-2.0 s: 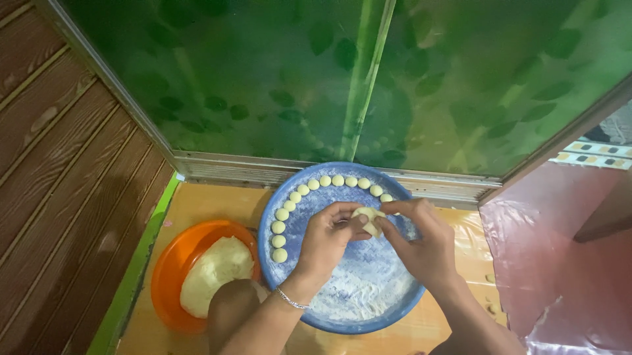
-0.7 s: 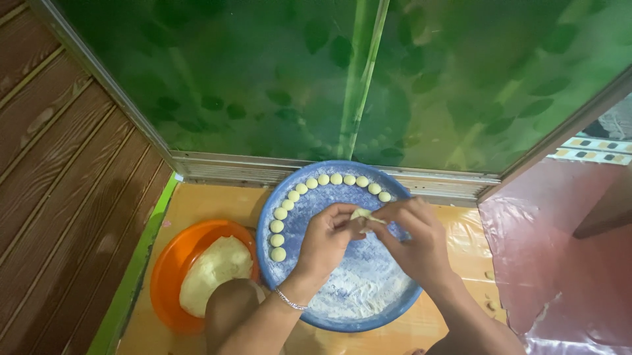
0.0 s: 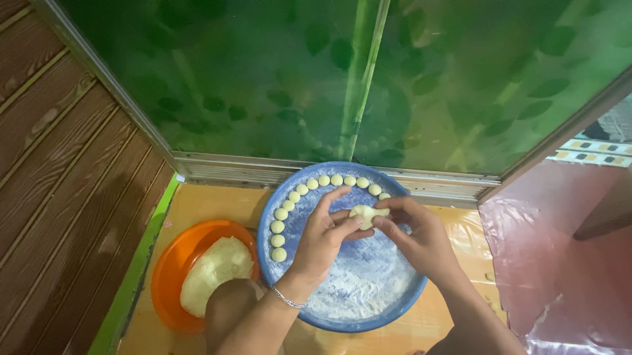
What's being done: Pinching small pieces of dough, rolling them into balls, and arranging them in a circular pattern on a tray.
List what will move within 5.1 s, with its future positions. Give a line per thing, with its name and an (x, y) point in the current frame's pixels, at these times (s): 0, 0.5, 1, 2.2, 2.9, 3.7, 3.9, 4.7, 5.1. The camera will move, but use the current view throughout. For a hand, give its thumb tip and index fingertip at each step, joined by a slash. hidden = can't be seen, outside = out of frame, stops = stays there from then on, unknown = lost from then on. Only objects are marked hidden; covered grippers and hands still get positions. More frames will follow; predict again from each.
left hand: (364, 218)/(355, 191) (362, 217)/(356, 207) (363, 219)/(358, 206) (365, 217)/(365, 206) (376, 228)/(369, 210) (365, 219)/(365, 210) (362, 218)/(361, 207) (366, 214)/(372, 206) (363, 218)/(367, 204)
right hand: (377, 221)/(379, 207) (372, 218)/(374, 209) (373, 221)/(365, 213) (374, 220)/(366, 213) (376, 219)/(372, 213) (375, 223)/(377, 197) (375, 223)/(375, 196) (377, 221)/(377, 199) (373, 221)/(371, 204)

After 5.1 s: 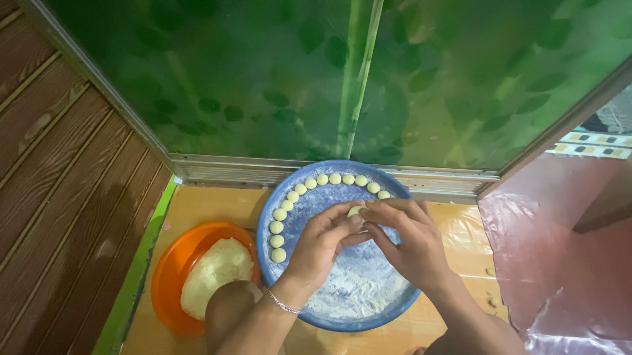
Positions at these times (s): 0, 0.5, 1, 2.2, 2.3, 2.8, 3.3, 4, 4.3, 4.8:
small pale yellow dough piece: (357, 212) (361, 214) (363, 214) (361, 217) (361, 218) (361, 225) stops
left hand: (361, 217)/(365, 202) (368, 222)/(367, 204) (364, 220)/(361, 206) (357, 215)/(353, 215) (358, 220)/(351, 216) (357, 220)/(358, 216) (357, 219)/(350, 208) (349, 214)/(342, 215) (355, 218)/(357, 222) (355, 219)/(354, 212)
right hand: (371, 220)/(368, 203) (375, 222)/(381, 198) (377, 216)/(384, 197) (368, 221)/(378, 196) (369, 222)/(374, 201) (369, 222)/(369, 206) (372, 222)/(379, 197) (367, 223)/(369, 206) (372, 220)/(377, 199) (368, 223)/(370, 203)

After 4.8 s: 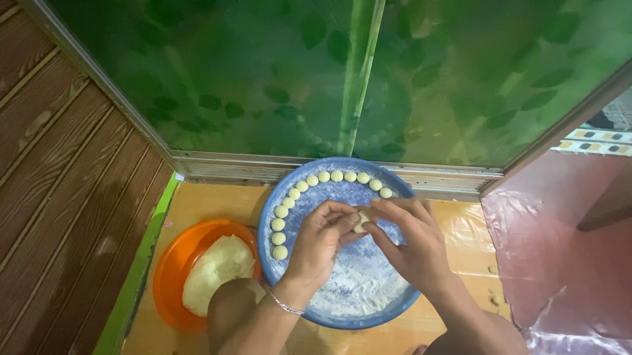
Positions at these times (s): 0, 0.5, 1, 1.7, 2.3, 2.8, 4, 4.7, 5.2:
left hand: (357, 217)/(356, 210) (359, 217)/(353, 212) (356, 216)/(359, 202) (354, 219)/(356, 203) (361, 218)/(356, 204) (363, 223)/(361, 205) (351, 212)/(361, 199) (359, 219)/(360, 207) (365, 226)/(364, 208)
right hand: (371, 221)/(373, 202) (371, 223)/(378, 197) (373, 220)/(376, 195) (375, 219)/(377, 194) (373, 220)/(378, 202) (372, 220)/(379, 193) (372, 222)/(383, 192) (363, 230)/(385, 202) (371, 229)/(384, 198)

